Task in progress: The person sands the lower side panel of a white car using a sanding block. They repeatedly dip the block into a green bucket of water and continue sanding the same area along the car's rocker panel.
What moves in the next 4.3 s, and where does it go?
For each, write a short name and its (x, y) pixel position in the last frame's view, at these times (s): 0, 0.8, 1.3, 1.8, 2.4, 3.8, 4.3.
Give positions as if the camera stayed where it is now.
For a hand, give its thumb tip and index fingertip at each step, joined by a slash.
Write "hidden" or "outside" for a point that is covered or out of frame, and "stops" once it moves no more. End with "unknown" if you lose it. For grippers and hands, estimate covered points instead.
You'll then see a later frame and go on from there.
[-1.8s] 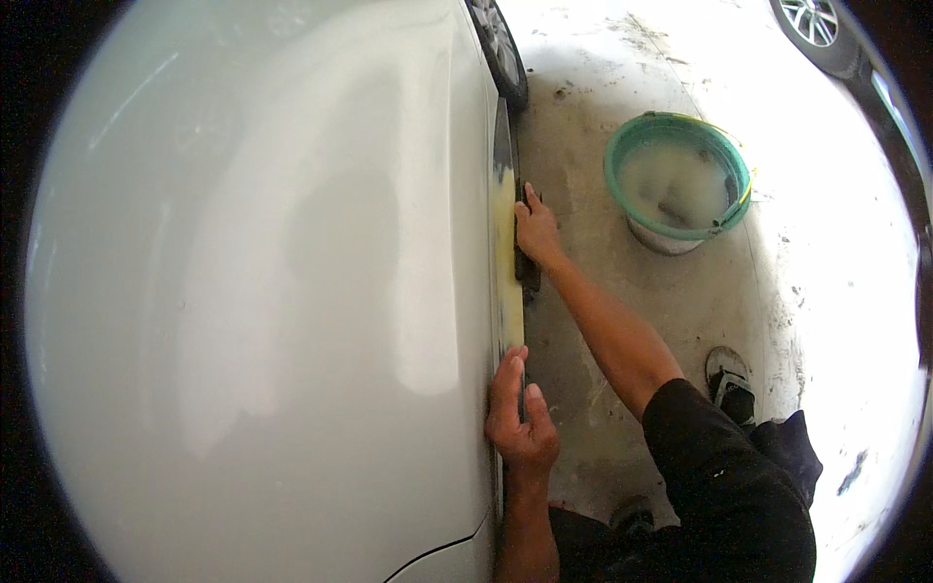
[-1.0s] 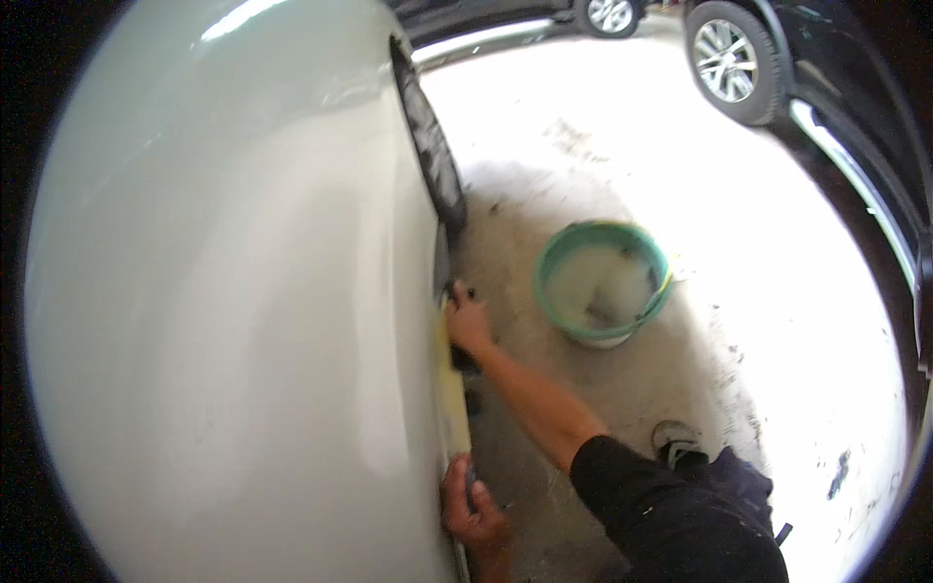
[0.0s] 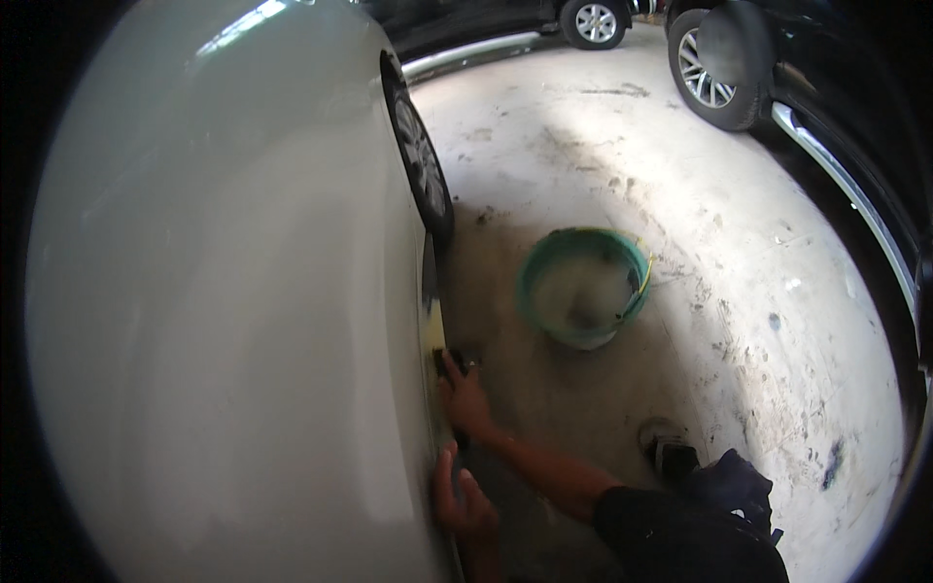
black sanding block: (458, 396) (471, 402) (465, 349) (464, 338) (465, 331) (457, 402) (463, 446)
left hand: (462, 474)/(448, 453) (471, 477)/(443, 455) (470, 476)/(443, 454) (472, 478)/(447, 456) (473, 479)/(447, 456) (457, 494)/(423, 467) (449, 509)/(405, 480)
right hand: (442, 378)/(450, 349) (457, 385)/(465, 359) (450, 332)/(459, 310) (449, 315)/(457, 295) (449, 308)/(454, 285) (445, 386)/(453, 358) (451, 423)/(458, 392)

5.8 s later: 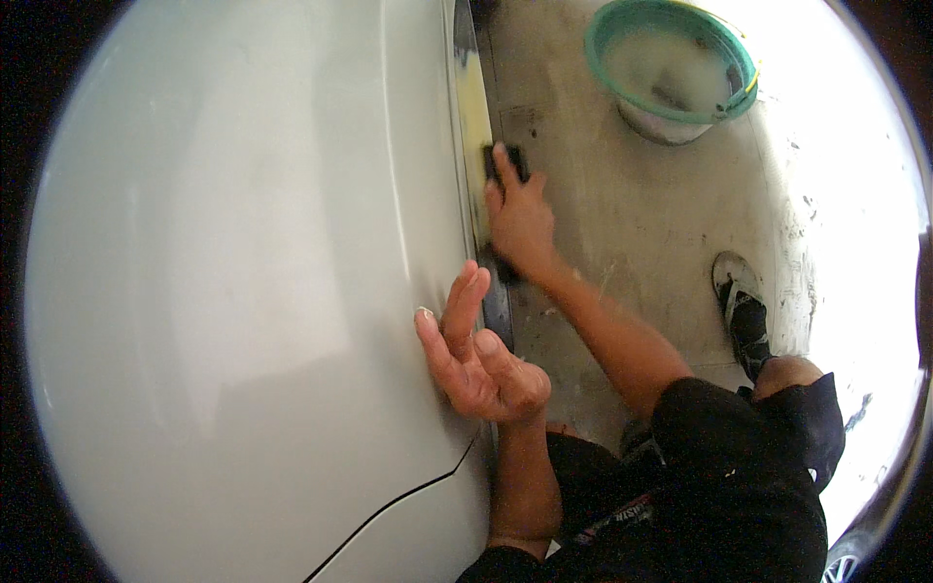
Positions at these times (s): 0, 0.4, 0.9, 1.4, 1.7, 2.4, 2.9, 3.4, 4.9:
black sanding block: (507, 211) (514, 180) (510, 153) (484, 151) (492, 197) (515, 193) (504, 222) (503, 240) (487, 172)
left hand: (485, 349)/(406, 305) (491, 348)/(409, 303) (488, 339)/(410, 299) (470, 331)/(402, 304) (480, 331)/(405, 300) (475, 336)/(396, 306) (466, 327)/(388, 298) (475, 330)/(395, 301) (475, 321)/(398, 292)
right hand: (490, 186)/(504, 150) (496, 154)/(511, 122) (490, 123)/(506, 91) (465, 125)/(478, 98) (476, 160)/(488, 127) (499, 166)/(510, 130) (498, 201)/(505, 165) (495, 209)/(504, 170) (467, 149)/(478, 114)

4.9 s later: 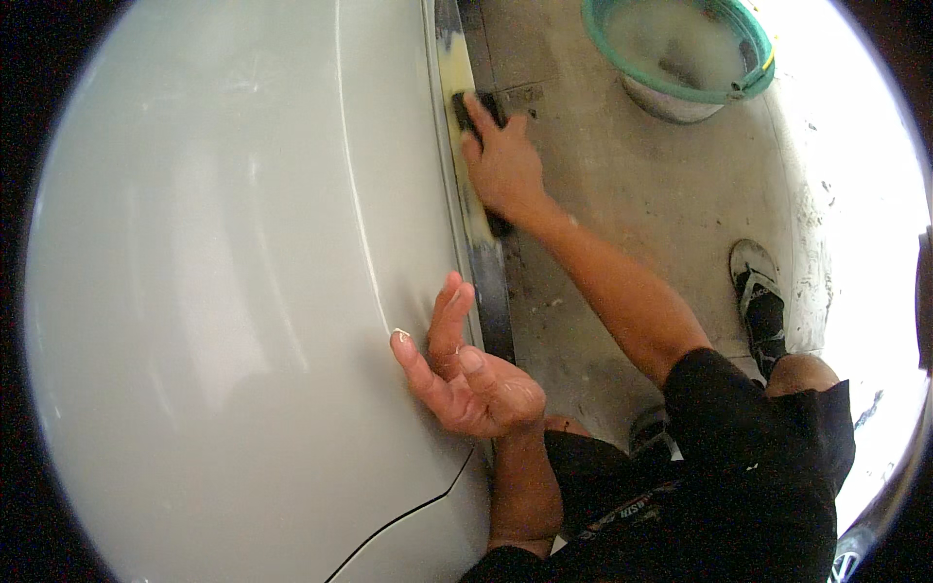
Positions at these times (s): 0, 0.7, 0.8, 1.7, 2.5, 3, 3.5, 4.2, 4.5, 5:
black sanding block: (487, 162) (502, 214) (516, 191) (515, 117) (486, 117) (503, 70) (492, 135) (508, 183) (511, 198) (498, 234)
left hand: (467, 356)/(383, 327) (461, 369)/(376, 344) (467, 369)/(382, 344) (474, 352)/(402, 314) (475, 354)/(405, 322) (475, 344)/(405, 309) (470, 346)/(402, 313) (461, 349)/(393, 313) (465, 342)/(398, 309) (460, 346)/(387, 315)
right hand: (463, 138)/(474, 98) (490, 188)/(497, 145) (504, 172)/(513, 134) (485, 96)/(496, 63) (462, 81)/(472, 51) (473, 43)/(485, 16) (470, 110)/(479, 75) (494, 167)/(506, 130) (504, 182)/(512, 145) (487, 201)/(495, 154)

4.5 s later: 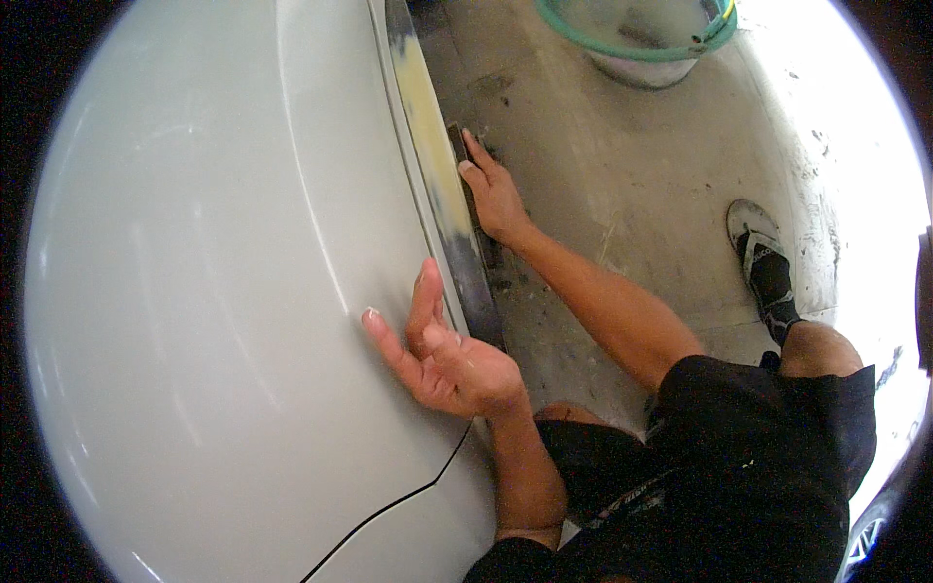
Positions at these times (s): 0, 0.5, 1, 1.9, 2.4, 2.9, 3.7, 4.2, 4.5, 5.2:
black sanding block: (475, 194) (465, 230) (457, 145) (444, 62) (452, 170) (456, 166) (618, 5) outside outside (624, 14)
left hand: (421, 334)/(361, 311) (418, 339)/(352, 318) (456, 290)/(405, 259) (473, 240)/(440, 206) (425, 264)/(391, 241) (447, 248)/(403, 231) (421, 86)/(417, 59) (480, 236)/(464, 202) (426, 106)/(418, 83) (442, 220)/(435, 181)
right hand: (465, 180)/(469, 143) (449, 200)/(450, 155) (435, 124)/(440, 90) (420, 46)/(429, 22) (416, 152)/(414, 107) (428, 161)/(423, 116) (628, 20)/(589, 9) (509, 10)/(496, 15) (446, 10)/(433, 11) (625, 27)/(584, 12)

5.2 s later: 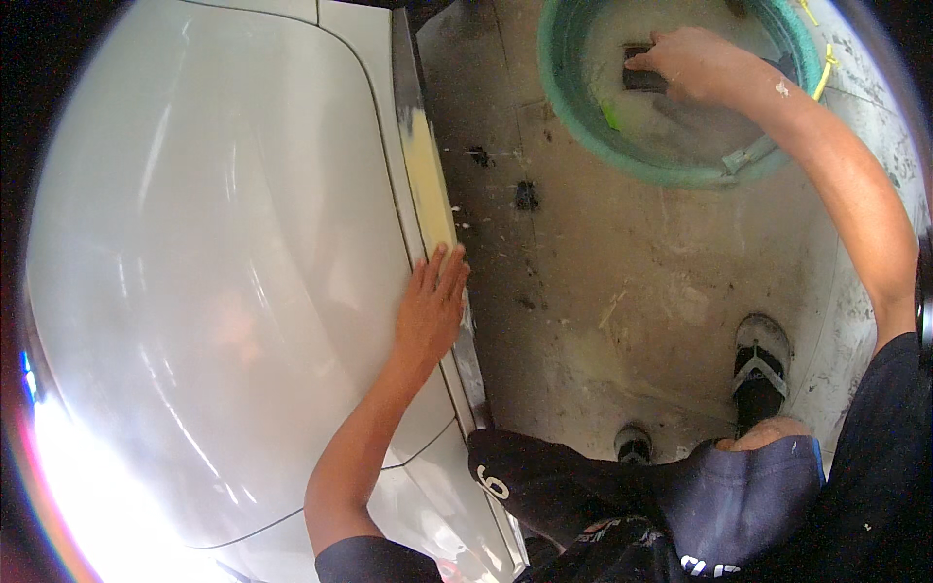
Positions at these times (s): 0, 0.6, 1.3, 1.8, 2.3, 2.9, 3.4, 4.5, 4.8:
black sanding block: (685, 69) (703, 70) (702, 66) (690, 83) (728, 68) (475, 131) (478, 236) (478, 158) (484, 139)
left hand: (461, 294)/(460, 257) (438, 153)/(431, 117) (456, 303)/(460, 268) (461, 342)/(469, 306) (477, 234)/(468, 197) (467, 199)/(455, 168) (414, 291)/(398, 260) (410, 306)/(395, 270) (417, 292)/(396, 257)
right hand: (684, 90)/(633, 61) (685, 91)/(639, 59) (690, 90)/(665, 77) (687, 96)/(646, 72) (692, 85)/(670, 87) (450, 149)/(414, 129) (456, 220)/(458, 178) (448, 152)/(456, 112) (445, 122)/(452, 82)

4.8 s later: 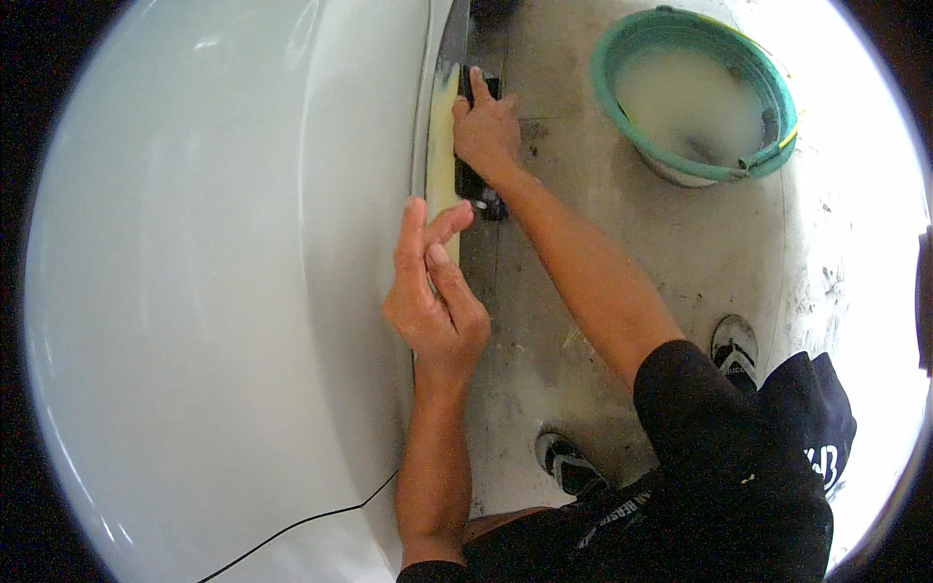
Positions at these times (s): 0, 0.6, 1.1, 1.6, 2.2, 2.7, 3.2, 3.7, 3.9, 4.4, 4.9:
black sanding block: (480, 144) (481, 115) (453, 220) (479, 126) (473, 139) (466, 220) (463, 192) (472, 144) (473, 142) (456, 154) (463, 155)
left hand: (430, 255)/(410, 205) (432, 247)/(413, 197) (413, 255)/(384, 203) (417, 258)/(388, 204) (364, 286)/(311, 236) (323, 376)/(249, 327) (342, 349)/(282, 309) (396, 294)/(342, 232) (385, 284)/(334, 228) (375, 300)/(323, 240) (394, 281)/(344, 219)
right hand: (450, 116)/(467, 83) (456, 76)/(472, 46) (438, 183)/(446, 139) (456, 99)/(475, 68) (452, 115)/(470, 85) (449, 184)/(467, 142) (440, 162)/(454, 123) (444, 117)/(457, 81) (440, 120)/(458, 86) (442, 116)/(460, 87) (451, 122)/(469, 92)

